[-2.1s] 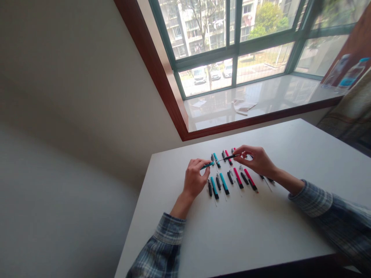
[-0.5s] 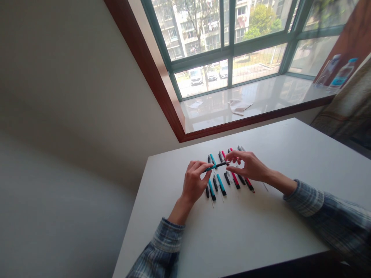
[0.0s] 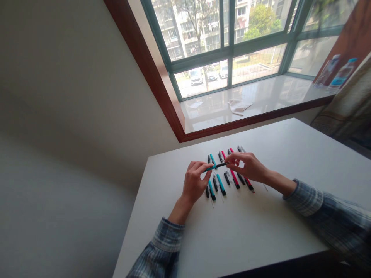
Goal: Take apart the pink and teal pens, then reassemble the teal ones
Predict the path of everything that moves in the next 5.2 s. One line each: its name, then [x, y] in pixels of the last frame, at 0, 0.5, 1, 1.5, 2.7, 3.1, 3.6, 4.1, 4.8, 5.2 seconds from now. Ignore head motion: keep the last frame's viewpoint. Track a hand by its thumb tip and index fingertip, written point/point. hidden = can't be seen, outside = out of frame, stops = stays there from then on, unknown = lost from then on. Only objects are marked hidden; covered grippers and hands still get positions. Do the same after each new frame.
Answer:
teal click pen: [214, 167] [215, 168] [215, 167] [215, 168] [215, 169] [215, 168] [216, 168] [215, 167] [181, 168] [183, 172]
left hand: [211, 171]/[215, 166] [212, 171]/[216, 167] [212, 171]/[216, 168] [213, 171]/[216, 168] [214, 172]/[217, 169] [214, 172]/[217, 168] [213, 171]/[216, 168] [213, 169]/[215, 168] [181, 167]/[183, 166] [178, 172]/[181, 171]
right hand: [228, 166]/[225, 164] [227, 167]/[231, 172] [228, 167]/[226, 166] [227, 168]/[233, 172] [227, 168]/[230, 171] [227, 168]/[229, 169] [227, 168]/[230, 170] [226, 167]/[233, 173] [227, 167]/[224, 169] [226, 168]/[224, 170]

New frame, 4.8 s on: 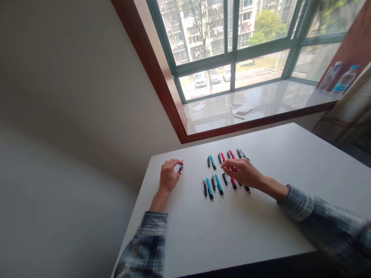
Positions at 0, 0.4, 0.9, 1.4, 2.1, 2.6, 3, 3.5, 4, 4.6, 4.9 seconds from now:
small silver pen tip: [203, 181] [203, 181] [203, 181] [203, 181] [203, 181] [203, 181] [203, 181] [203, 181] [204, 180] [217, 179] [216, 180]
left hand: [181, 167]/[184, 167] [178, 173]/[181, 172] [188, 171]/[186, 174] [187, 174]/[186, 174] [180, 175]/[181, 175] [180, 175]/[181, 175] [184, 172]/[184, 171] [204, 180]/[203, 178] [204, 178]/[203, 179] [217, 179]/[216, 181] [216, 180]/[215, 177]
right hand: [225, 169]/[222, 170] [224, 170]/[222, 172] [224, 173]/[222, 175] [223, 175]/[222, 177] [224, 175]/[222, 177] [224, 175]/[222, 178] [224, 175]/[222, 178] [223, 174]/[223, 178] [224, 175]/[223, 179] [219, 184]/[219, 181] [219, 182]/[219, 179]

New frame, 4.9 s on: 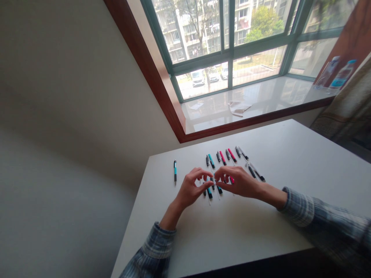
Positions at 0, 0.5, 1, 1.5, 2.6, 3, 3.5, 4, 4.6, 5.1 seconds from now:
black pen grip section: [205, 192] [204, 188] [203, 179] [198, 171] [212, 176] [213, 177] [214, 177] [213, 176] [214, 179] [211, 183]
small silver pen tip: [214, 182] [217, 171] [216, 169] [218, 175] [218, 175] [218, 175] [219, 175] [219, 175] [219, 177] hidden
left hand: [214, 183]/[213, 179] [208, 200]/[206, 183] [207, 187]/[205, 175] [201, 173]/[196, 171] [214, 179]/[211, 178] [215, 179]/[211, 178] [214, 179]/[212, 178] [215, 180]/[212, 178] [216, 181]/[214, 180] [214, 184]/[221, 174]
right hand: [217, 184]/[217, 181] [220, 179]/[217, 175] [221, 177]/[216, 173] [219, 177]/[220, 177] [220, 177]/[218, 176] [219, 178]/[219, 177] [219, 180]/[217, 174] [219, 179]/[220, 177] [220, 175]/[226, 181] [220, 176]/[224, 179]

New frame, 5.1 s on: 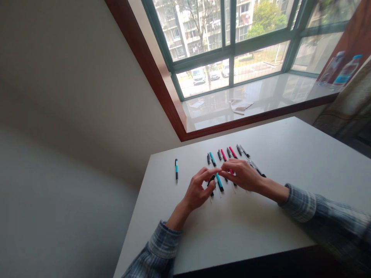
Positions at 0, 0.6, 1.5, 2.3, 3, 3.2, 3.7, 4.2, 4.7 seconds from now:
black pen grip section: [211, 180] [193, 176] hidden hidden [196, 174] stops
teal pen barrel: [212, 193] [212, 193] [212, 193] [213, 176] [217, 167] [220, 165] [219, 165] [214, 173] [214, 174]
small white pen plunger: hidden hidden hidden [204, 189] [204, 189] [204, 189] [204, 187] [204, 173] [206, 174]
left hand: [215, 181]/[222, 171] [196, 175]/[198, 174] [215, 197]/[213, 166] [218, 190]/[211, 161] [209, 180]/[208, 167] [203, 183]/[203, 182] [204, 188]/[207, 190] [203, 173]/[204, 173] [207, 175]/[206, 175]
right hand: [220, 173]/[224, 176] [220, 173]/[224, 177] [220, 173]/[225, 177] [217, 178]/[217, 177] [217, 177]/[217, 172] [219, 173]/[218, 169] [218, 174]/[218, 170] [219, 177]/[214, 177] [217, 179]/[213, 178]

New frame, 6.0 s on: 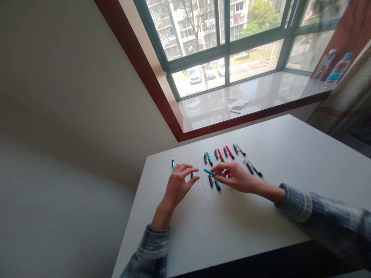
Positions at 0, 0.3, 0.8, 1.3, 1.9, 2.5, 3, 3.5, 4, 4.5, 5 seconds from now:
teal pen barrel: [210, 173] [210, 172] [210, 173] [210, 173] [209, 173] [209, 172] [210, 172] [212, 168] [217, 169] [221, 172] [231, 157]
thin white ink refill: [206, 192] [206, 192] [206, 193] [209, 194] [210, 195] [211, 195] [214, 197] [215, 193] [207, 174] [213, 175] [222, 151]
left hand: [199, 177]/[200, 172] [201, 184]/[207, 180] [206, 188]/[207, 191] [207, 187]/[207, 188] [207, 187]/[208, 187] [205, 185]/[208, 186] [209, 188]/[210, 190] [209, 188]/[209, 193] [203, 174]/[203, 177] [207, 174]/[209, 174] [232, 176]/[226, 176]
right hand: [214, 179]/[210, 176] [214, 178]/[210, 175] [215, 180]/[210, 176] [214, 180]/[210, 177] [214, 180]/[210, 176] [214, 179]/[211, 176] [214, 177]/[211, 174] [216, 175]/[215, 173] [214, 176]/[219, 180] [210, 182]/[221, 186] [222, 161]/[222, 164]

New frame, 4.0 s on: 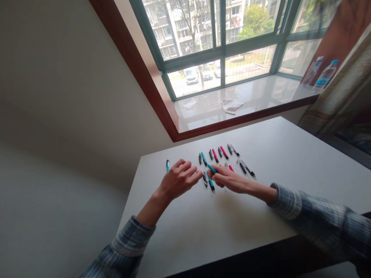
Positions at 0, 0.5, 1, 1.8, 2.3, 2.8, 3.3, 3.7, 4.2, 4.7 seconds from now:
teal pen barrel: [212, 169] [216, 173] [226, 157] [226, 163] [221, 170] [220, 167] [220, 169] [219, 168] [217, 166] [215, 164]
thin white ink refill: [202, 175] [208, 175] [217, 151] [214, 153] [228, 138] [226, 141] [220, 150] [218, 152] [220, 153] [213, 151]
left hand: [198, 174]/[198, 177] [202, 174]/[204, 174] [227, 177]/[221, 176] [227, 175]/[216, 169] [224, 181]/[224, 176] [223, 179]/[223, 172] [223, 179]/[223, 173] [222, 178]/[222, 173] [218, 175]/[215, 166] [188, 170]/[187, 167]
right hand: [209, 177]/[214, 181] [205, 183]/[216, 187] [217, 161]/[217, 164] [214, 169]/[214, 171] [224, 151]/[226, 154] [221, 156]/[220, 156] [220, 161]/[217, 163] [218, 167]/[215, 165] [218, 166]/[212, 164] [215, 165]/[212, 164]

